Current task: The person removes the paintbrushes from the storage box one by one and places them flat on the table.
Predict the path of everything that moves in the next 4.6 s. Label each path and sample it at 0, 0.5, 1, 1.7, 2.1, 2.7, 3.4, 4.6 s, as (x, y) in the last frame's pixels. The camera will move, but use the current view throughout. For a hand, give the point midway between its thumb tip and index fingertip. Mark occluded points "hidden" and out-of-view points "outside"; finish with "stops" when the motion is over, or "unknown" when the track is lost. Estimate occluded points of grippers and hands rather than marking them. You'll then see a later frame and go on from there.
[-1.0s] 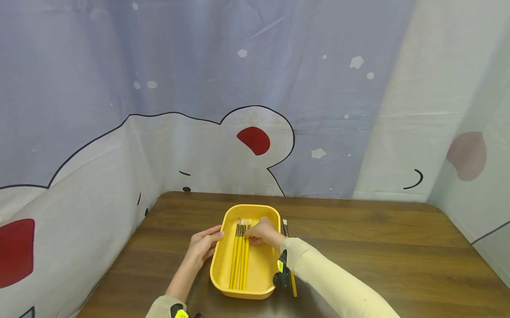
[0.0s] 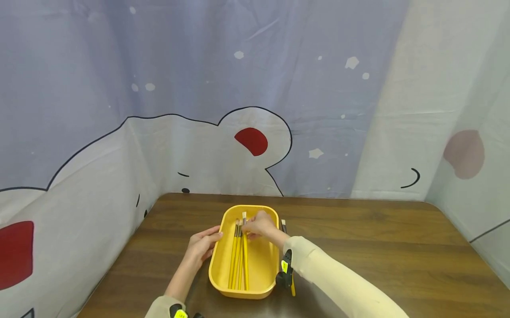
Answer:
yellow paintbrush: (245, 251) (247, 248) (252, 247) (261, 245) (266, 242) (277, 241) (288, 242) (294, 248)
right hand: (246, 229) (243, 225) (248, 221) (257, 218) (263, 215) (273, 214) (283, 214) (288, 223)

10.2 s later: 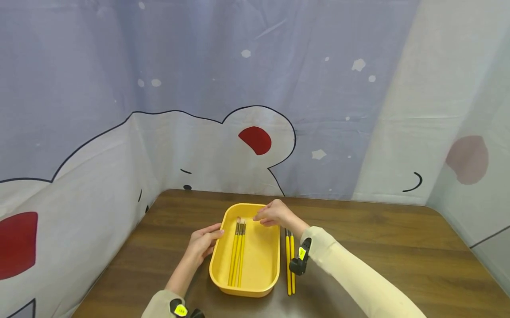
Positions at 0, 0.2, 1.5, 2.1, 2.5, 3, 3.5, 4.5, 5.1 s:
right hand: (253, 216) (249, 216) (243, 225) (243, 227) (244, 227) (244, 229) stops

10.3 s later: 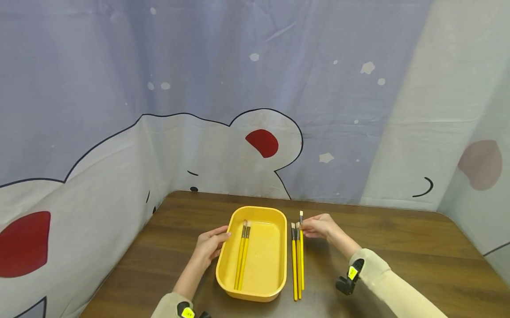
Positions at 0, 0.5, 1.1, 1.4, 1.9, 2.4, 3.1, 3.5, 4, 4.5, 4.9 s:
right hand: (297, 224) (299, 227) (300, 232) (300, 233) (300, 235) (299, 235) (298, 235) (298, 233) (297, 231) (293, 228) (290, 224)

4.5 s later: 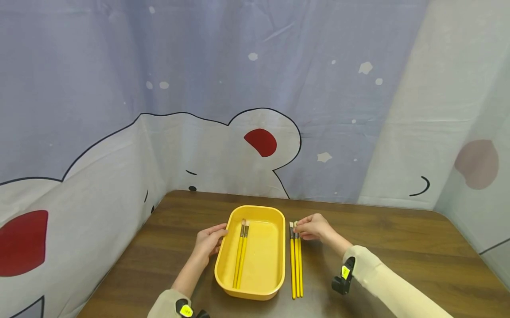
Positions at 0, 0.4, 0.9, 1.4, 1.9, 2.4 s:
right hand: (292, 227) (288, 223) (281, 218) (272, 217) (261, 217) (256, 216)

